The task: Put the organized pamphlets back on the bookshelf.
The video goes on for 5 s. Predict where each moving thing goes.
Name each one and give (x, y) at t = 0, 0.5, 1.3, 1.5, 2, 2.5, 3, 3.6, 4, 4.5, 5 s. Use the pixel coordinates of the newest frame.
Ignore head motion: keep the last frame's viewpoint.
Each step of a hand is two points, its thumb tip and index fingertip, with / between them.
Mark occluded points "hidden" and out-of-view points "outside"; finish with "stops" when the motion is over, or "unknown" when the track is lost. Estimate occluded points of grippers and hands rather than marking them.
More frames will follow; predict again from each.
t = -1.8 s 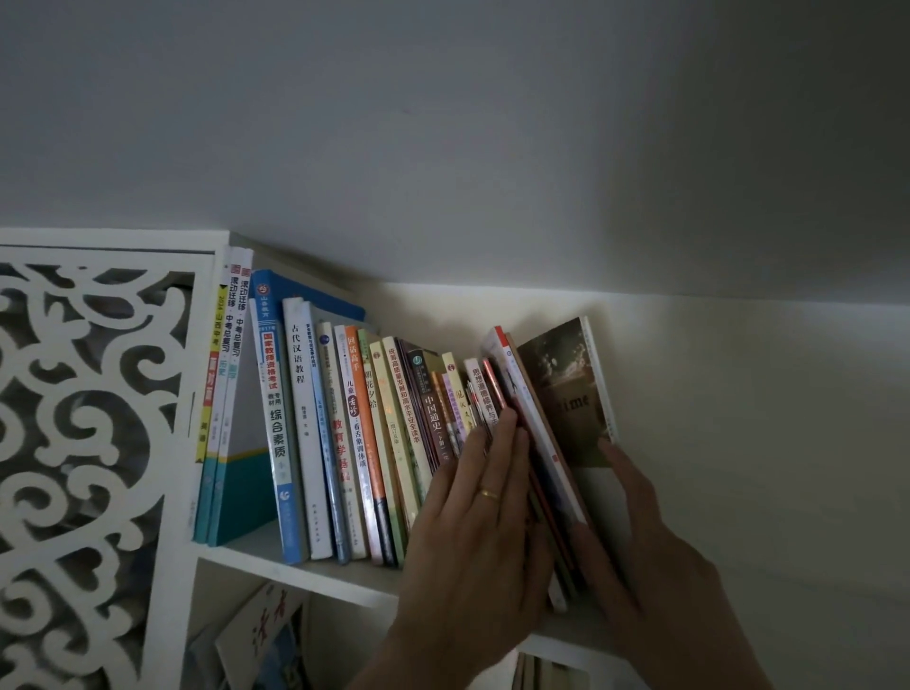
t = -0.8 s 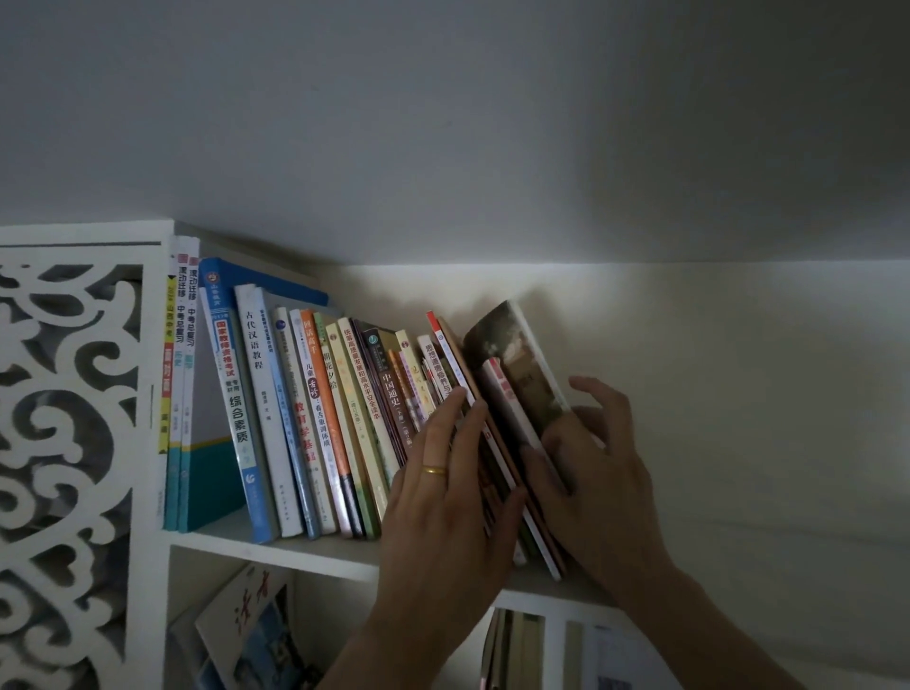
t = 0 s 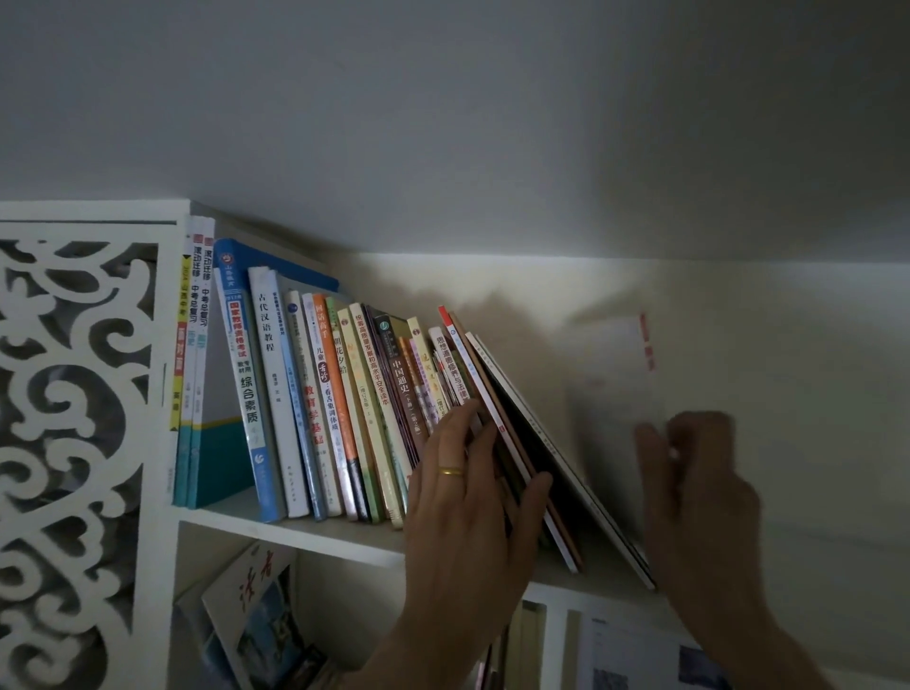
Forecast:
thin magazine with 'time' back cover: (562, 458) (581, 393) (584, 391) (634, 391) (563, 383) (504, 374) (504, 374) (506, 402) (527, 399) (573, 389) (596, 385)
pink and white magazine with red-tipped spine: (509, 438) (532, 379) (569, 387) (590, 389) (539, 374) (479, 374) (479, 374) (485, 394) (507, 391) (548, 383) (570, 382)
brown booklet with house picture: (519, 438) (571, 392) (584, 390) (637, 390) (560, 379) (493, 375) (493, 375) (499, 399) (520, 394) (556, 386) (554, 380)
green and red children's books: (509, 462) (509, 462) (529, 385) (522, 379) (526, 322) (677, 327) (542, 397) (525, 417) (546, 406) (583, 397) (600, 396)
stack of thin picture booklets: hidden hidden hidden hidden hidden hidden hidden (480, 486) (466, 444) (484, 456) (528, 462)
white and brown paperback: (449, 367) (449, 367) (449, 367) (449, 367) (449, 367) (449, 367) (449, 367) (474, 427) (488, 392) (507, 406) (511, 383)
left hand: (537, 471)/(499, 426) (530, 464)/(531, 387) (551, 431)/(495, 419) (574, 420)/(507, 418) (512, 362)/(494, 376) (665, 375)/(638, 379) (586, 471)/(552, 402) (479, 481)/(462, 410) (499, 489)/(487, 405) (471, 427)/(450, 341) (552, 417)/(511, 365)
right hand: (646, 423)/(664, 442) (543, 443)/(564, 425) (551, 458)/(569, 430) (580, 445)/(590, 432) (515, 439)/(537, 411) (641, 417)/(573, 447) (581, 482)/(560, 470) (512, 472)/(532, 449) (513, 475)/(546, 441) (543, 468)/(576, 449) (558, 466)/(584, 445)

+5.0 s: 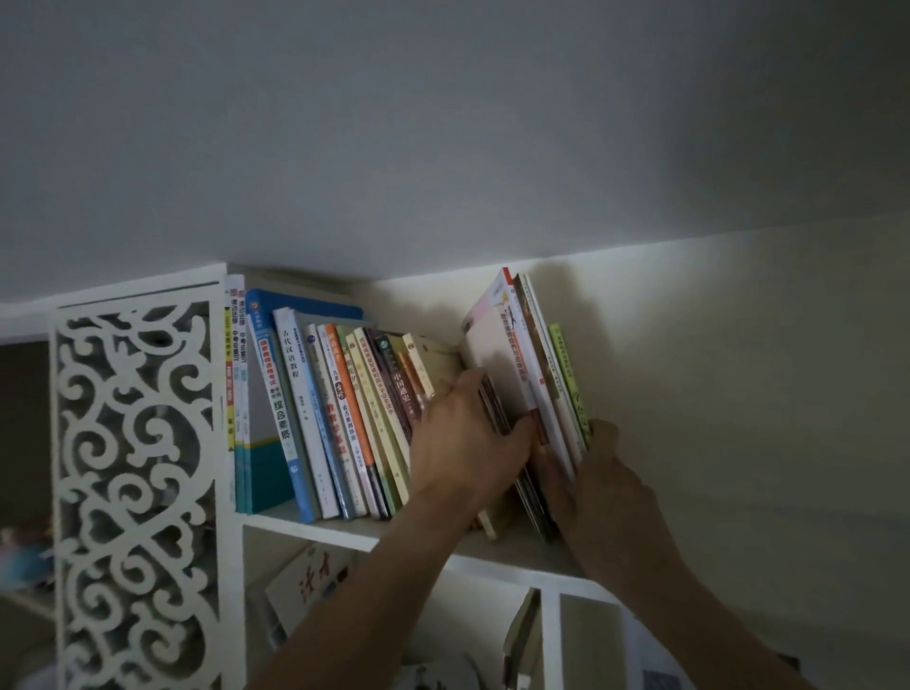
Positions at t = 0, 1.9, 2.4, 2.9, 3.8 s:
thin magazine with 'time' back cover: (557, 377) (471, 407) stops
pink and white magazine with red-tipped spine: (537, 377) (469, 420) stops
brown booklet with house picture: (549, 377) (471, 399) stops
green and red children's books: (572, 387) (536, 447) stops
white and brown paperback: (512, 384) (450, 386) stops

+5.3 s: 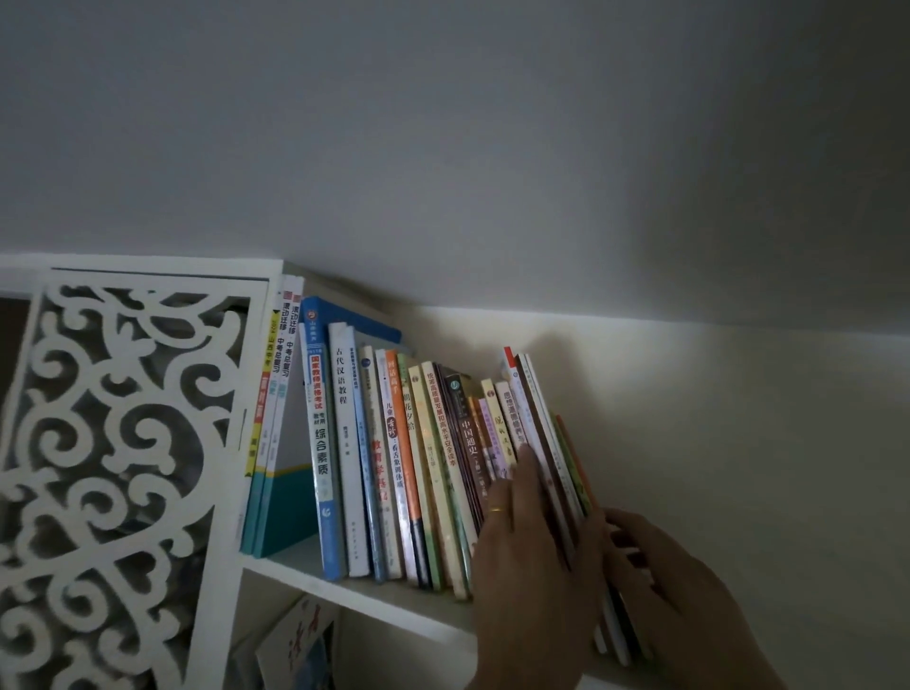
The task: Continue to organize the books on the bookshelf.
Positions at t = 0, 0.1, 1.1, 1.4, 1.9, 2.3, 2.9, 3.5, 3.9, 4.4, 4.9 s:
thin magazine with 'time' back cover: (559, 462) (559, 462) (559, 472) (559, 476) (598, 454) (607, 447) (651, 457) (591, 507) (591, 507) (591, 507) (580, 456)
pink and white magazine with red-tipped spine: (535, 434) (537, 431) (544, 461) (547, 471) (590, 452) (596, 444) (620, 450) (586, 605) (586, 605) (526, 466) (538, 421)
brown booklet with house picture: (549, 458) (549, 458) (555, 469) (557, 473) (596, 452) (603, 445) (636, 453) (598, 478) (568, 497) (568, 497) (562, 439)
green and red children's books: (576, 469) (576, 473) (557, 484) (551, 488) hidden hidden hidden (712, 561) (712, 561) (712, 561) (635, 516)
purple and orange books: (486, 434) (486, 434) (486, 434) (486, 434) (486, 434) (528, 561) (532, 436) (538, 415) (664, 441) (611, 515) (623, 505)
white and brown paperback: (512, 420) (512, 420) (534, 464) (541, 479) (576, 467) (583, 459) (601, 471) (546, 457) (508, 447) stops
cream paperback: (499, 424) (499, 424) (518, 462) (524, 474) (544, 466) (544, 458) (568, 445) (524, 450) (493, 454) stops
left hand: (603, 508)/(535, 433) (601, 516)/(542, 454) unknown
right hand: (611, 532)/(591, 502) (574, 570)/(579, 516) unknown

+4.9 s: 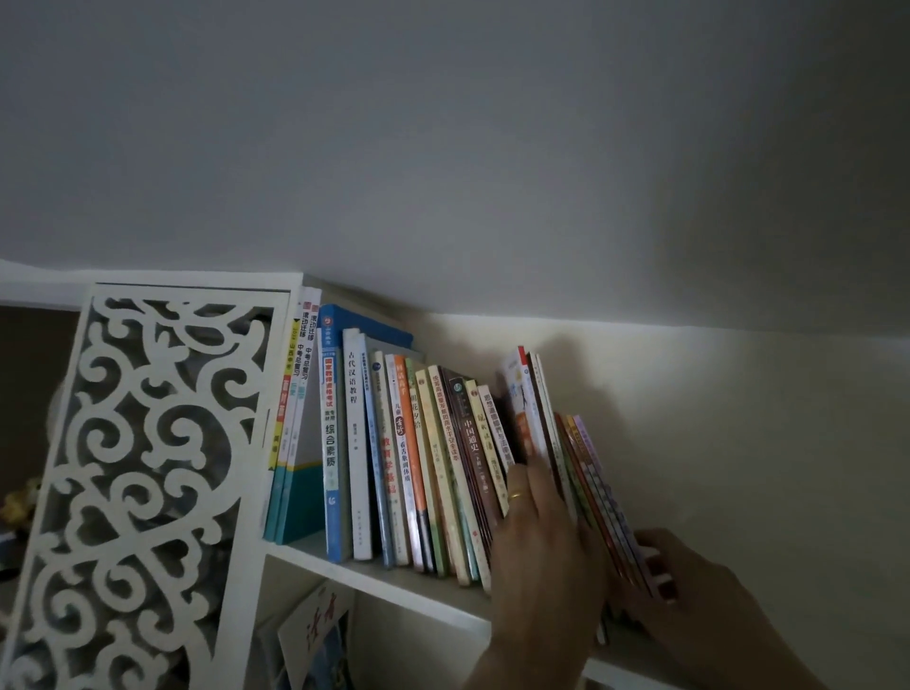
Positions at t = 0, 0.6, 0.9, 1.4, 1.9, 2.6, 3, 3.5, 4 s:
thin magazine with 'time' back cover: (559, 448) (576, 473) (591, 480) (587, 469) (591, 476) (644, 534) stops
pink and white magazine with red-tipped spine: (532, 420) (542, 431) (556, 448) (521, 454) (500, 429) (489, 421) stops
brown booklet with house picture: (546, 434) (562, 463) (577, 470) (558, 454) (546, 437) (542, 432) (556, 450) (626, 563) outside
small white book with red spine lettering: hidden hidden hidden hidden hidden (579, 485) (614, 473) (655, 476) (650, 472)
green and red children's books: (586, 491) (597, 468) (620, 469) (627, 472) (649, 496) (729, 529) (794, 521) (891, 524) (876, 518)
purple and orange books: (611, 498) (617, 496) (630, 493) (622, 481) (622, 490) (648, 497) (703, 477) (772, 483) (771, 484)
left hand: (586, 508)/(549, 443) (604, 492)/(558, 462) (578, 491)/(568, 478) (565, 498)/(519, 418) (561, 488)/(562, 494) (569, 489)/(565, 499) (576, 499)/(574, 519) (490, 468)/(487, 474) (636, 461)/(635, 473)
right hand: (598, 574)/(618, 538) (590, 545)/(614, 533) (597, 556)/(618, 514) (609, 540)/(618, 502) (604, 542)/(617, 524) (602, 559)/(633, 468) (631, 537)/(671, 501) (659, 548)/(710, 525) (649, 553)/(703, 524)

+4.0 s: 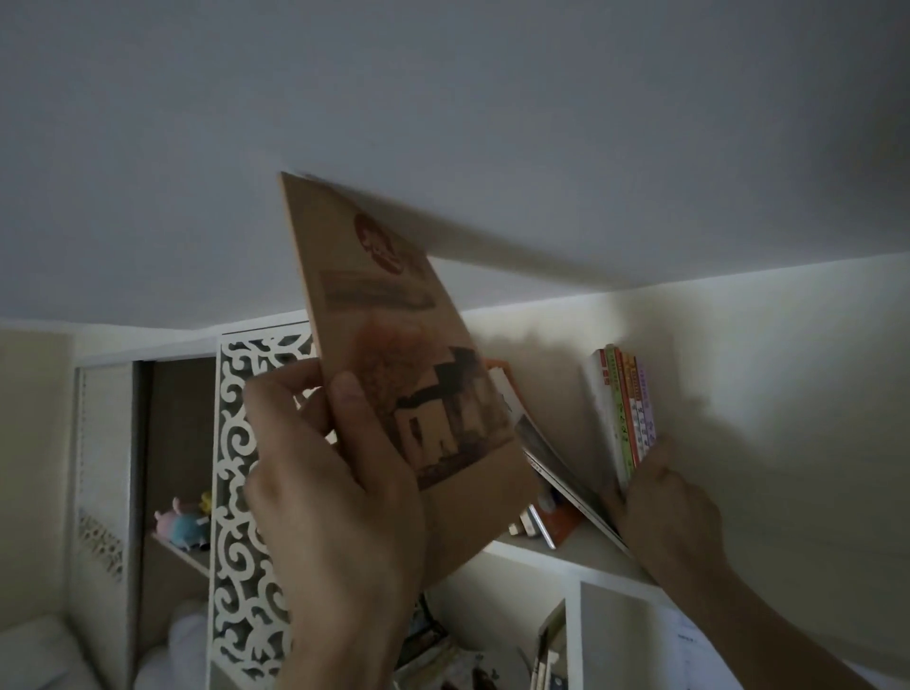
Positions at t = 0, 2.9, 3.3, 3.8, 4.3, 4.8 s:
thin magazine with 'time' back cover: (562, 472) (325, 382) (302, 408) (274, 440) (247, 470) (306, 462)
pink and white magazine with red-tipped spine: (540, 519) (322, 364) (193, 376) (209, 373) (224, 392) (280, 382)
brown booklet with house picture: (409, 377) (267, 374) (195, 374) (220, 376) (242, 398) (310, 387)
small white book with red spine lettering: (604, 415) hidden hidden (515, 467) (515, 467) hidden
green and red children's books: (621, 410) (542, 440) (599, 459) stops
purple and orange books: (641, 405) (555, 440) (610, 456) stops
white and brown paperback: (446, 395) (446, 395) (446, 395) (446, 395) (446, 395) (501, 430)
cream paperback: (459, 406) (459, 406) (459, 406) (459, 406) (459, 406) (523, 437)
row of assorted paperbacks: (400, 416) (400, 416) (400, 416) (401, 421) (423, 424) (466, 424)
left hand: (348, 378)/(340, 382) (368, 417)/(345, 388) (250, 415)/(231, 394) (272, 433)/(256, 399) (288, 445)/(275, 414) (344, 408)/(336, 384)
right hand: (604, 480)/(655, 454) (503, 462)/(527, 442) (391, 445)/(462, 384) (372, 441)/(407, 374) (396, 434)/(395, 406) (420, 429)/(417, 390)

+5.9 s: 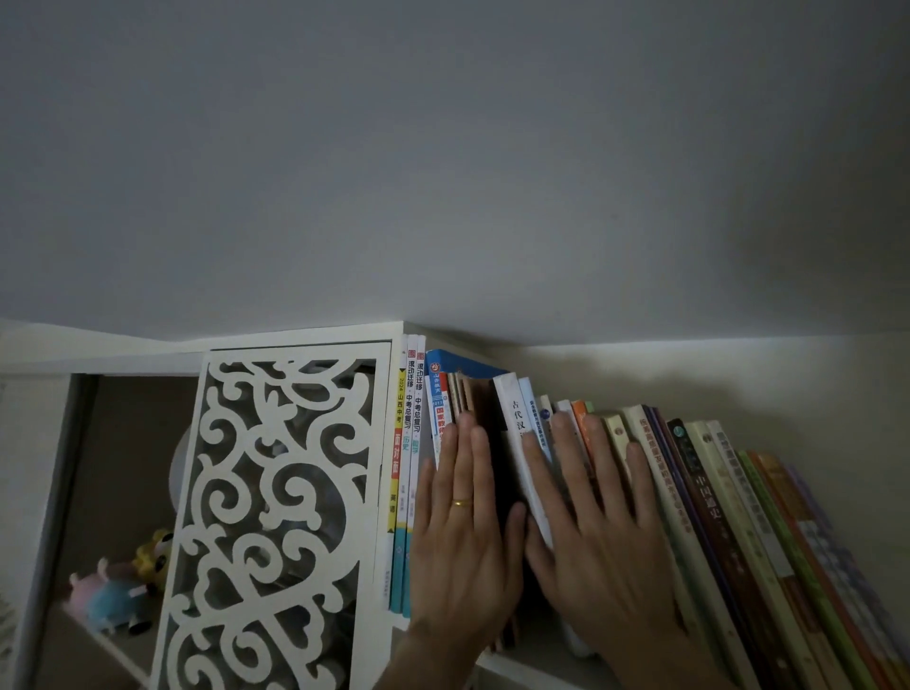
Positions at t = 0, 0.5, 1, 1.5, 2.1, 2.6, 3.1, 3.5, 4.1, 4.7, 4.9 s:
thin magazine with 'time' back cover: (469, 401) (465, 415) (472, 492) stops
pink and white magazine with red-tipped spine: (448, 405) (442, 419) (454, 491) stops
brown booklet with house picture: (461, 405) (459, 418) (465, 493) stops
green and red children's books: (810, 562) (810, 562) (738, 526) (681, 501) (680, 507) (704, 504) (689, 505) (708, 502) (705, 501) (706, 503) (696, 506)
purple and orange books: (842, 562) (842, 562) (754, 518) (703, 497) (702, 502) (727, 497) (713, 498) (730, 495) (730, 498) (732, 499) (722, 500)
white and brown paperback: (775, 555) (744, 549) (717, 544) (657, 519) (657, 517) (685, 513) (673, 514) (693, 508) (693, 512) (693, 514) (683, 515)
cream paperback: (756, 555) (717, 550) (687, 546) (632, 524) (634, 522) (668, 517) (662, 520) (689, 513) (699, 517) (701, 523) (689, 526)
row of assorted paperbacks: (626, 519) (564, 512) (573, 521) (547, 489) (545, 482) (551, 481) stops
teal-spined paperback: hidden hidden (576, 458) (576, 458) (576, 458) (591, 482) (590, 484) (587, 450) (605, 460) (597, 483) (590, 497)
left hand: (516, 504)/(477, 436) (509, 541)/(480, 462) (578, 603)/(552, 496) (608, 599)/(615, 517) (604, 613)/(603, 504) (611, 605)/(601, 506) (610, 591)/(582, 505) (649, 564)/(601, 452) (627, 477)/(593, 414) (610, 517)/(568, 462) (622, 562)/(564, 487)
right hand: (530, 511)/(549, 433) (601, 534)/(607, 454) (653, 623)/(774, 508) (600, 565)/(716, 506) (589, 594)/(720, 508) (610, 592)/(751, 517) (603, 591)/(740, 518) (618, 590)/(755, 522) (617, 594)/(758, 526) (623, 592)/(751, 526) (619, 596)/(738, 531)

